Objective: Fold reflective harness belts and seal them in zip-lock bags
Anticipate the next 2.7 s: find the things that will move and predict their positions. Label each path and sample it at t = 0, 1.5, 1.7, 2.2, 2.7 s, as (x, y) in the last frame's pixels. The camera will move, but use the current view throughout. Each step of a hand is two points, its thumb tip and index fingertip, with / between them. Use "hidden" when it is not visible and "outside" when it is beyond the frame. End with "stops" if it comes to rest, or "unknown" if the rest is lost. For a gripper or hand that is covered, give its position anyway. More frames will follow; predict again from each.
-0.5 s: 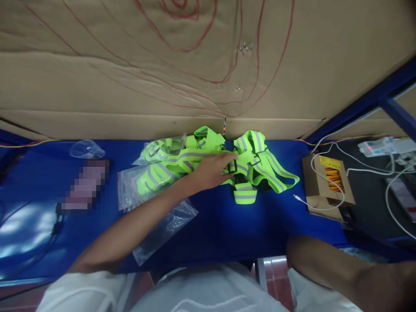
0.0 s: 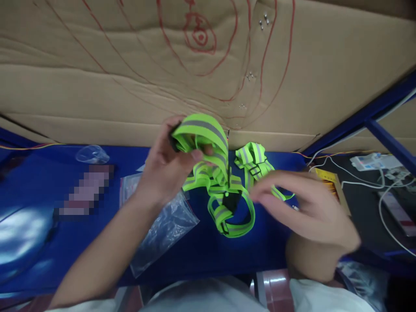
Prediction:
neon green reflective harness belt with black buckle: (218, 178) (210, 174) (213, 175) (215, 181) (212, 182)
left hand: (205, 154)/(187, 127) (205, 169)/(214, 157) (205, 171)/(208, 171) (203, 177)/(212, 179) (211, 184)/(212, 164)

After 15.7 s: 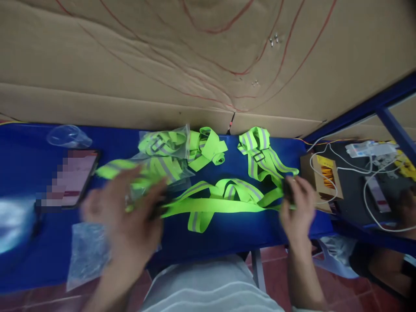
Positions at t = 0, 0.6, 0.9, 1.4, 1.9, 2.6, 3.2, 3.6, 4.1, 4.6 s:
neon green reflective harness belt with black buckle: (211, 201) (214, 194) (217, 191) (215, 192) (209, 196) (215, 198) (214, 203) (216, 200) stops
right hand: (289, 196)/(292, 179) (251, 192)/(243, 171) (253, 187)/(247, 164) (250, 183)/(240, 160) (242, 187)/(234, 171) (252, 187)/(249, 178) (243, 210)/(242, 204) (244, 208)/(245, 202) (238, 202)/(237, 197) (238, 193)/(251, 162)

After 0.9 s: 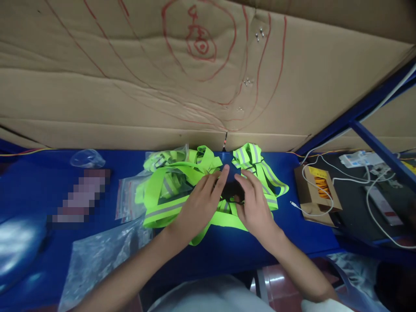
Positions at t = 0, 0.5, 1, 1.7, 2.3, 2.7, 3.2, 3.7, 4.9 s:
neon green reflective harness belt with black buckle: (208, 201) (208, 203) (203, 208) (209, 210) (206, 213) (207, 210) (206, 211) (207, 208) (192, 207)
left hand: (213, 191)/(229, 168) (224, 200)/(230, 184) (227, 205)/(226, 199) (198, 199)/(220, 184) (210, 208)/(235, 200) (209, 205)/(235, 198) (218, 209)/(239, 199) (217, 194)/(232, 187) (126, 145)/(137, 124)
right hand: (244, 198)/(234, 175) (242, 194)/(229, 172) (235, 199)/(227, 184) (244, 199)/(242, 190) (233, 220)/(234, 215) (234, 217)/(237, 212) (229, 212)/(229, 208) (228, 203)/(238, 173) (238, 218)/(232, 197)

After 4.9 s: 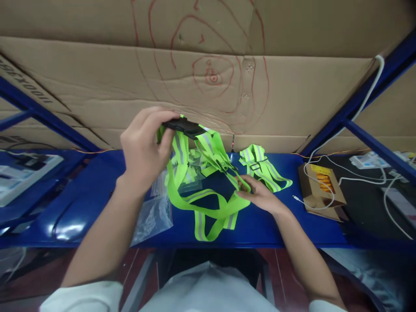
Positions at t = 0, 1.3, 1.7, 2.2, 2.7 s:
neon green reflective harness belt with black buckle: (203, 173) (199, 159) (200, 155) (218, 174) (215, 174)
left hand: (174, 126)/(179, 117) (151, 112)/(147, 103) (181, 118)/(175, 112) (221, 151)/(227, 132) (225, 153)/(228, 140)
right hand: (237, 195)/(234, 181) (254, 176)/(250, 174) (242, 176)/(243, 163) (233, 148)/(225, 130) (239, 155)/(219, 128)

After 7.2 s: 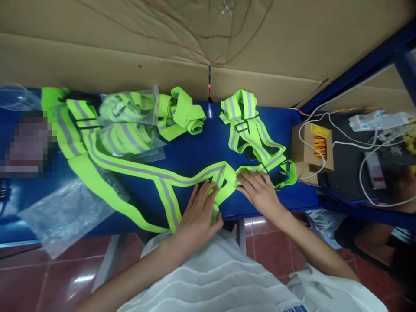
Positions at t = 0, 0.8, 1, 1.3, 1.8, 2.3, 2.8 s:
neon green reflective harness belt with black buckle: (176, 180) (175, 179) (174, 179) (178, 179) (179, 168) (178, 162) (172, 159)
left hand: (218, 210)/(221, 191) (211, 207)/(209, 192) (210, 215)/(212, 201) (222, 209)/(220, 208) (225, 214)/(233, 209) (214, 195)/(221, 189) (207, 181)/(210, 167)
right hand: (239, 187)/(236, 175) (245, 188)/(245, 167) (258, 177)/(252, 170) (264, 172)/(260, 167) (266, 171)/(260, 164) (255, 190)/(249, 178) (265, 194)/(266, 177)

